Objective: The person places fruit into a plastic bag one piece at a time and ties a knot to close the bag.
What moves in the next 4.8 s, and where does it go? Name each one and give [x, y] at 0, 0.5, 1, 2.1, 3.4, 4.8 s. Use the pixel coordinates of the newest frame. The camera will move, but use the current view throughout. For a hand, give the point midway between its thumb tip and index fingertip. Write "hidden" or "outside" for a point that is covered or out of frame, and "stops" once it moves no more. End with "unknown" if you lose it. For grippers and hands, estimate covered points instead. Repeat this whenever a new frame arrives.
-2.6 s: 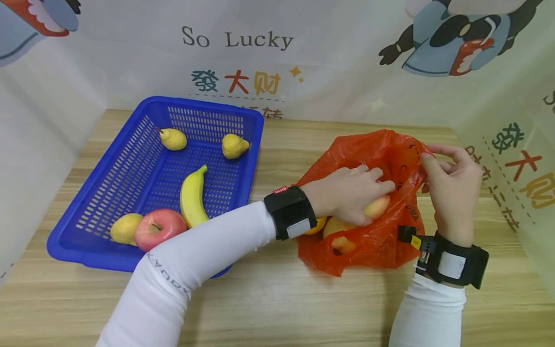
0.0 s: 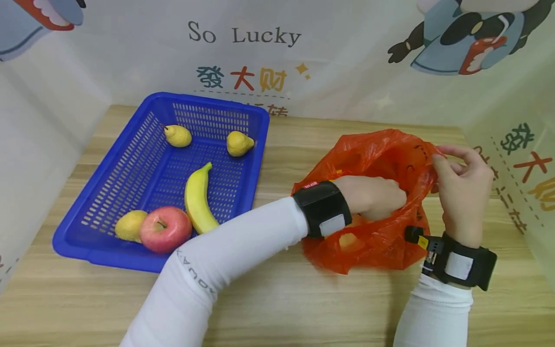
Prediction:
red apple: [166, 229] [166, 229] [166, 229] [167, 230] [181, 190] [345, 189]
left hand: [373, 215] [345, 190] [276, 169] [182, 230] [196, 189] [336, 191]

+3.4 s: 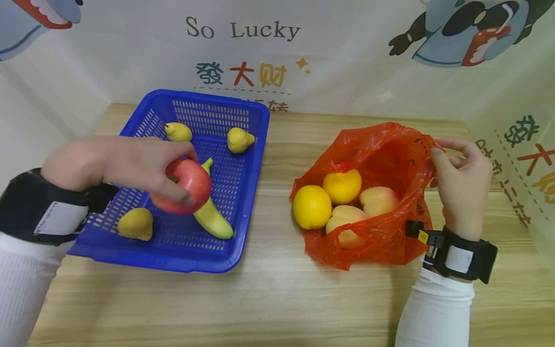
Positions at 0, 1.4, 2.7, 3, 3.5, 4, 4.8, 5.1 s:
red apple: [181, 187] [345, 184] [395, 156] [398, 153] [394, 162] [392, 166] [386, 171] [386, 171]
left hand: [196, 186] [337, 187] [386, 157] [390, 150] [385, 161] [380, 168] [373, 172] [374, 172]

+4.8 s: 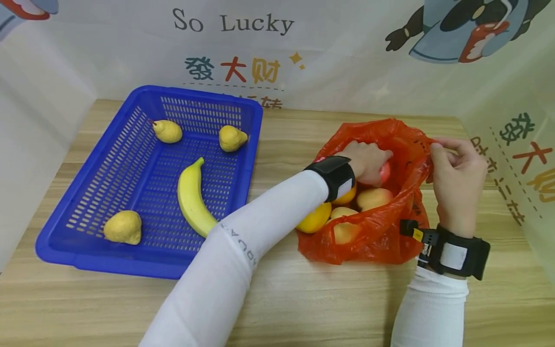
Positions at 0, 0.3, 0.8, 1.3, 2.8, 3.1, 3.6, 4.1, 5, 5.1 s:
yellow banana: [190, 197] [190, 197] [190, 197] [190, 197] [190, 197] [193, 201] [188, 203] [188, 192] [186, 160] [184, 154]
left hand: [369, 171] [369, 171] [370, 165] [375, 168] [204, 165] [200, 185] [209, 195] [207, 181] [198, 148] [198, 142]

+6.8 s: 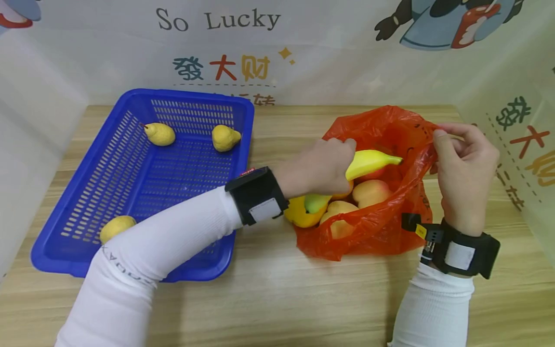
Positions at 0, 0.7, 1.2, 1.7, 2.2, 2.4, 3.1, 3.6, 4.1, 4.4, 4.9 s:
yellow banana: [345, 173] [358, 182] stops
small yellow pear: [117, 229] [117, 229] [117, 229] [117, 229] [117, 229] [117, 229] [117, 229] [128, 234] [142, 217] [153, 204] [170, 184]
left hand: [338, 174] [354, 182] [355, 181] [352, 178] [313, 162] [266, 153] [161, 203] [149, 223] unknown

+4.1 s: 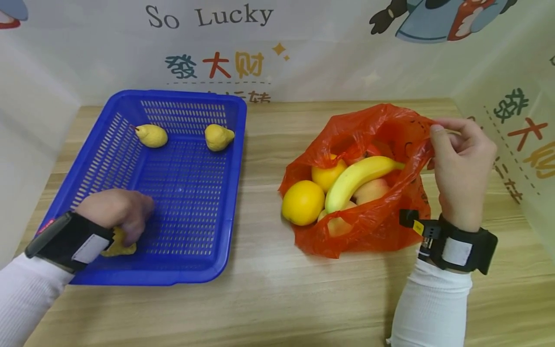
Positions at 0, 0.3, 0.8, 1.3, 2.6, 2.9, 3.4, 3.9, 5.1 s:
small yellow pear: [135, 218] [145, 205] [160, 186] [214, 138] [357, 144] [374, 149] [375, 137] [361, 141] [352, 149]

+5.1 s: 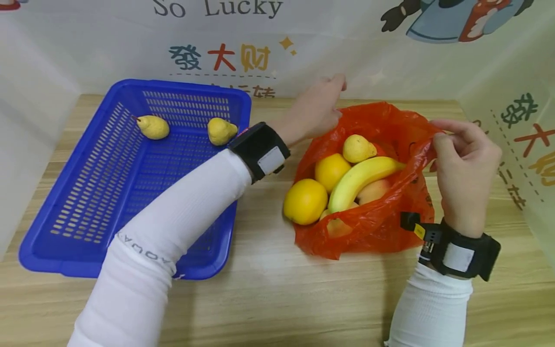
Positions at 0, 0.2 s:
left hand: [331, 107] [309, 86]

